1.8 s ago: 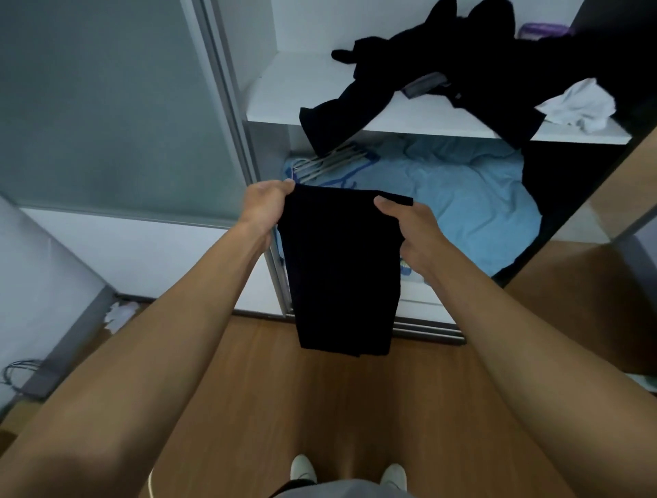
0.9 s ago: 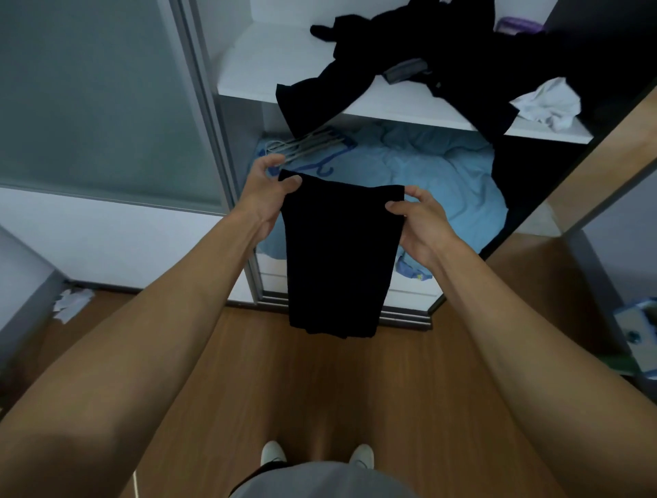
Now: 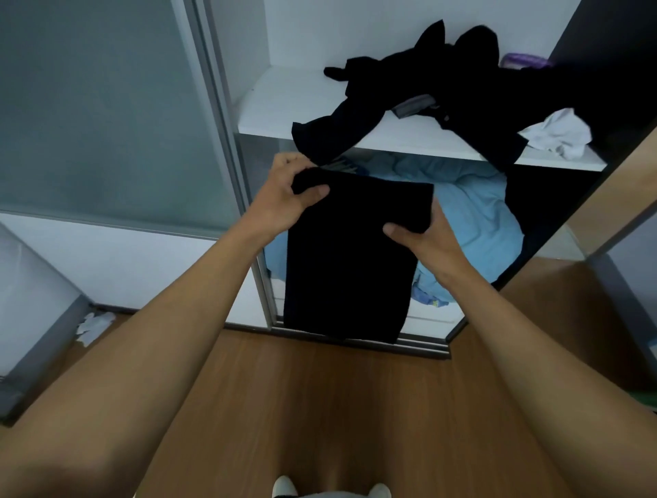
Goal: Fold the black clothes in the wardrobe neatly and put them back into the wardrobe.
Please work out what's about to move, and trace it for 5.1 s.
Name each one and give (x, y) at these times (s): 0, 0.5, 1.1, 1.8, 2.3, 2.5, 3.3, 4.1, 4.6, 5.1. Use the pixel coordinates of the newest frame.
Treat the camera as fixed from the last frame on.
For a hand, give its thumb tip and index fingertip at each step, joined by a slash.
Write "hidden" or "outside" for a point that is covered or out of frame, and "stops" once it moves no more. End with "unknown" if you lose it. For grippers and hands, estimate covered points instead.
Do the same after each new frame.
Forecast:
plain black trousers: (351, 255) (356, 243) (347, 294) (334, 276) (303, 245) (311, 228) (313, 124) (290, 93) (284, 106) (278, 106)
left hand: (327, 189)/(324, 177) (334, 250)/(331, 241) (326, 244)/(327, 251) (301, 265)/(287, 216) (266, 228)/(268, 190) (257, 206)/(248, 193) (256, 145)/(260, 112) (264, 60)/(266, 73) (259, 64)/(256, 87) (268, 85)/(266, 74)
right hand: (385, 221)/(395, 203) (389, 192)/(374, 197) (393, 236)/(381, 241) (379, 247)/(385, 251) (335, 246)/(348, 244) (324, 193)/(330, 184) (369, 166)/(363, 140) (327, 86)/(321, 80) (306, 87)/(309, 85) (297, 92)/(296, 95)

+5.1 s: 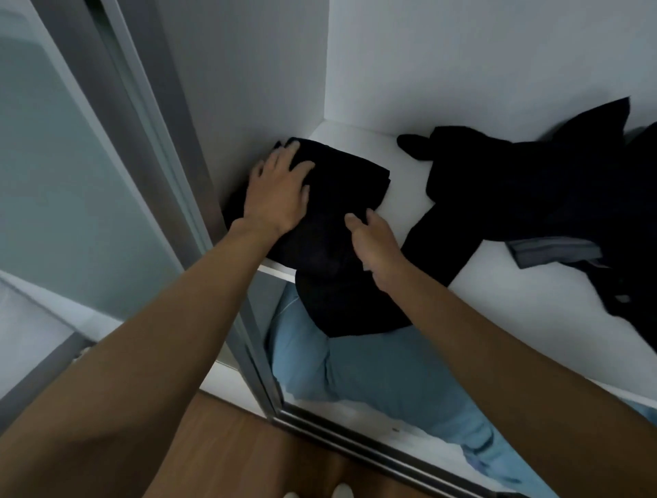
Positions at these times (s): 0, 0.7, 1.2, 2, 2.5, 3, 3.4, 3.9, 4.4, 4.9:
plain black trousers: (318, 205) (300, 207) stops
black trousers with red, white and blue stripes: (544, 190) (571, 212) (582, 235) (569, 290) (603, 353) outside outside outside outside outside
left hand: (303, 187)/(305, 165) (504, 229)/(475, 247) (626, 249)/outside outside outside outside outside outside outside outside
right hand: (348, 213)/(346, 207) (493, 321)/(532, 355) outside outside outside outside outside outside outside outside

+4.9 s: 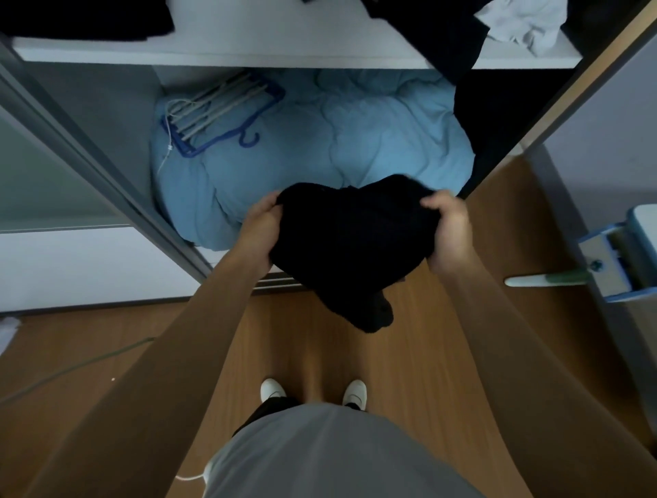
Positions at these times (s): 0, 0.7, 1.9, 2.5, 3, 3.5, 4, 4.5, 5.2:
black trousers with red, white and blue stripes: (354, 238) (286, 245) (326, 259) (342, 265) (349, 265) (338, 271) (338, 267) (320, 259) (299, 269)
left hand: (287, 208)/(303, 198) (317, 227)/(344, 234) (252, 210)/(246, 228) (298, 269)/(301, 245) (306, 258)/(302, 246) (322, 230)/(331, 228) (313, 211)/(310, 209) (324, 208)/(310, 186) (276, 212)/(297, 201)
right hand: (415, 201)/(402, 207) (340, 196)/(326, 202) (404, 200)/(396, 215) (338, 193)/(332, 208) (351, 199)/(341, 211) (372, 216)/(360, 217) (390, 215)/(400, 233) (357, 228)/(364, 233) (353, 258)/(341, 258)

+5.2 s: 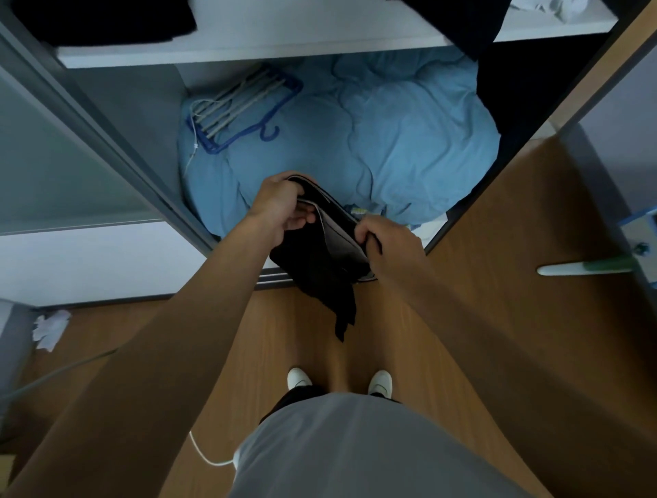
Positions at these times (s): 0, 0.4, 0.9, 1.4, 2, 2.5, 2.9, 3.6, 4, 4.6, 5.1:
black trousers with red, white and blue stripes: (320, 252) (306, 252) (321, 248) (309, 255) (330, 210) (364, 201) (357, 190) (341, 193) (346, 197) (323, 230) (340, 236)
left hand: (297, 197)/(317, 185) (293, 193)/(304, 178) (281, 203)/(279, 202) (293, 189)/(295, 187) (287, 181)/(274, 154) (318, 154)/(318, 143) (340, 138)/(340, 133) (310, 159)/(310, 148) (312, 140)/(315, 142) (306, 144)/(307, 148) (301, 196)/(309, 195)
right hand: (373, 239)/(361, 239) (308, 269)/(340, 248) (369, 234)/(372, 233) (356, 247)/(378, 251) (363, 177)/(358, 171) (419, 147)/(424, 135) (403, 172)/(401, 174) (376, 155)/(372, 149) (388, 175)/(381, 173) (365, 198)/(359, 190) (399, 156)/(383, 164)

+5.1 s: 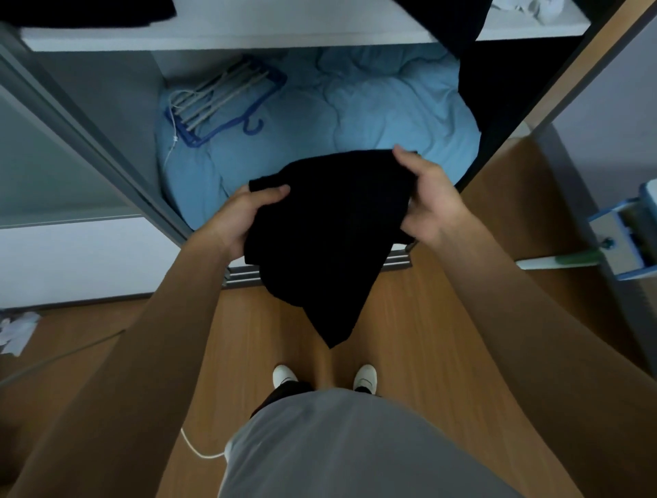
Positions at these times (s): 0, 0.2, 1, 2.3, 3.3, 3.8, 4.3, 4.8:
black trousers with red, white and blue stripes: (328, 231) (328, 227) (328, 238) (325, 241) (322, 226) (318, 228) (331, 204) (364, 216)
left hand: (289, 191)/(297, 190) (289, 162)/(305, 176) (299, 169)/(309, 174) (294, 169)/(307, 178) (287, 149)/(284, 171) (273, 158)/(277, 174) (290, 157)/(283, 141) (333, 169)/(335, 164)
right hand: (388, 151)/(371, 158) (365, 184)/(356, 182) (368, 191)/(356, 188) (368, 181)/(353, 185) (375, 184)/(394, 175) (368, 190)/(369, 191) (383, 150)/(391, 156) (429, 143)/(422, 142)

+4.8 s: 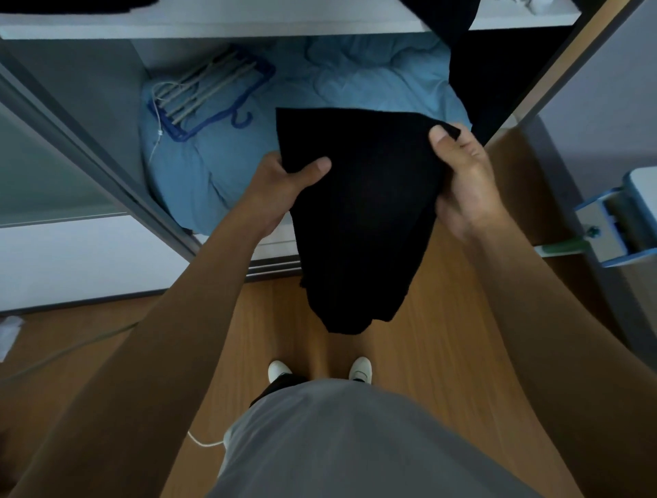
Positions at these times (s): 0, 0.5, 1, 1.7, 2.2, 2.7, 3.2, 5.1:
black trousers with red, white and blue stripes: (361, 211) (332, 204) (330, 199) (316, 191) (327, 222) (318, 190) (326, 234) (308, 218)
left hand: (328, 163)/(330, 158) (319, 145)/(318, 149) (291, 120)/(299, 110) (285, 124)/(290, 125) (298, 232)/(278, 207) (304, 233)/(295, 204) (303, 208)/(302, 196) unknown
right hand: (426, 135)/(419, 134) (351, 225)/(362, 198) (355, 197)/(343, 185) (356, 149)/(344, 142) (343, 150)/(332, 153) (359, 130)/(332, 136) (373, 161)/(349, 174) (354, 196)/(344, 196)

